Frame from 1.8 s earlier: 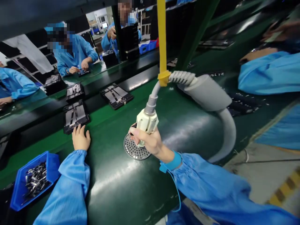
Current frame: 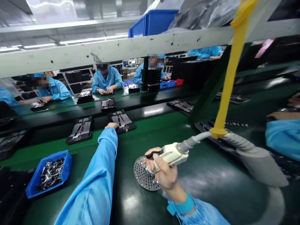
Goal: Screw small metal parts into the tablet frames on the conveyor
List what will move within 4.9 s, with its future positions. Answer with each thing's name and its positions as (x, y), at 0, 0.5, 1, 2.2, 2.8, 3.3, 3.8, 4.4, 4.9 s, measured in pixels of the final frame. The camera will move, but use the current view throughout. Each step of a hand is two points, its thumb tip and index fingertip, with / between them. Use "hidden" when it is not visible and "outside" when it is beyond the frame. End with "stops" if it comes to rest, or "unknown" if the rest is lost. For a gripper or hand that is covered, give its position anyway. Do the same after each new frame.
cream electric screwdriver: (169, 156) (174, 159) (127, 197) (162, 158) (155, 154) (158, 155) (130, 149) (107, 140) (93, 138)
black tablet frame with silver panel: hidden (109, 153) (119, 186) stops
small metal bracket: hidden hidden hidden hidden hidden (89, 158) (99, 155) (101, 156) (102, 155)
right hand: (155, 154)/(148, 154) (158, 157)/(151, 159) (114, 203)/(113, 201) (147, 155)/(146, 159) (138, 155)/(143, 163) (141, 154)/(142, 157) (117, 151)/(118, 154) (95, 141)/(98, 146) (83, 137)/(87, 143)

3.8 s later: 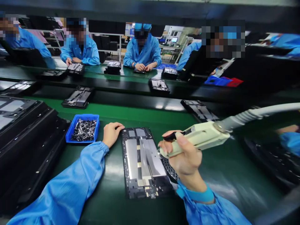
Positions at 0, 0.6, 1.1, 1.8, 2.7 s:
cream electric screwdriver: (197, 137) (162, 118) (131, 110) (134, 111) (234, 167)
black tablet frame with silver panel: (144, 162) (144, 162) (144, 162) (144, 162) (134, 131)
left hand: (122, 127)/(123, 128) (122, 129)/(125, 130) (123, 130)/(126, 131) (122, 128)/(124, 129) (126, 146)/(136, 142)
right hand: (178, 134)/(166, 137) (146, 114)/(141, 121) (121, 106)/(121, 113) (122, 107)/(122, 114) (221, 171)/(190, 162)

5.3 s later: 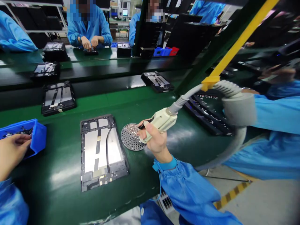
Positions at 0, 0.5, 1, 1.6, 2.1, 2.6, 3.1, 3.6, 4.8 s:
cream electric screwdriver: (159, 122) (159, 123) (166, 127) (99, 180) (95, 185) (163, 196) (162, 127) (161, 126) (127, 125)
small metal bracket: hidden hidden (33, 140) (75, 146) (114, 151) (115, 152) (99, 142) (95, 134) (88, 125)
right hand: (144, 121)/(143, 128) (144, 123)/(143, 125) (151, 126)/(143, 129) (93, 185)/(87, 178) (83, 194)/(85, 190) (128, 178)/(115, 173) (146, 129)/(140, 131) (146, 126)/(141, 130) (115, 126)/(112, 129)

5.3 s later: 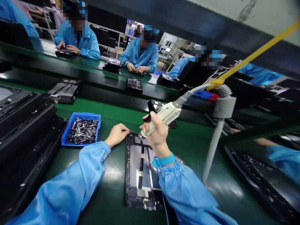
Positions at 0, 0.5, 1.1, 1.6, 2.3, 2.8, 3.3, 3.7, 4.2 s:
cream electric screwdriver: (162, 119) (148, 115) (143, 116) outside outside (247, 169) (234, 167) (205, 155) (202, 153)
black tablet frame with silver panel: (142, 170) (142, 170) (142, 170) (142, 166) (106, 102) (85, 93) stops
black tablet frame with silver panel: (162, 112) (162, 112) (162, 112) (162, 112) (162, 112) (156, 123) (149, 134) (146, 173) (146, 173)
left hand: (127, 132)/(129, 132) (127, 132)/(129, 133) (126, 132)/(128, 134) (137, 168)/(144, 158) (116, 115)/(118, 111) unknown
right hand: (150, 112)/(145, 119) (138, 110)/(135, 115) (133, 111)/(132, 119) outside/(288, 140) outside/(270, 179) (235, 159)/(215, 162) (223, 160)/(204, 157) (190, 146)/(183, 154) (187, 147)/(182, 155)

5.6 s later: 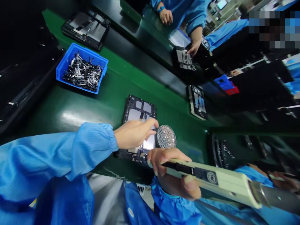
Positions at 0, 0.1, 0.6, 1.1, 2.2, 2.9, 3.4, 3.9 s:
cream electric screwdriver: (211, 179) (212, 181) (241, 153) (226, 143) (241, 143) (176, 71) (161, 69) (205, 70)
small metal bracket: (156, 130) (150, 138) (150, 132) (140, 120) (128, 91) (128, 95) (130, 94) hidden
left hand: (150, 130)/(153, 128) (148, 137)/(147, 138) (148, 132)/(148, 133) (139, 119)/(136, 118) (129, 89)/(125, 91) (126, 93)/(127, 95) (127, 95)/(128, 96) (124, 88)/(125, 91)
right hand: (184, 176)/(160, 162) (198, 187)/(166, 167) (236, 145)/(205, 138) (217, 133)/(195, 131) (222, 131)/(203, 127) (165, 57)/(154, 70) (149, 56)/(141, 71) (205, 47)/(173, 62)

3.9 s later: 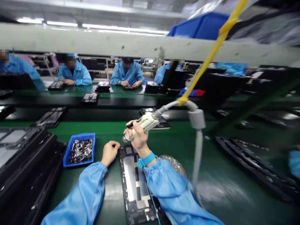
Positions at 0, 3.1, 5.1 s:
cream electric screwdriver: (143, 125) (182, 154) (192, 188)
left hand: (117, 143)/(119, 145) (86, 147)/(84, 147) unknown
right hand: (132, 121)/(128, 126) (166, 151)/(168, 158) (174, 182)/(172, 182)

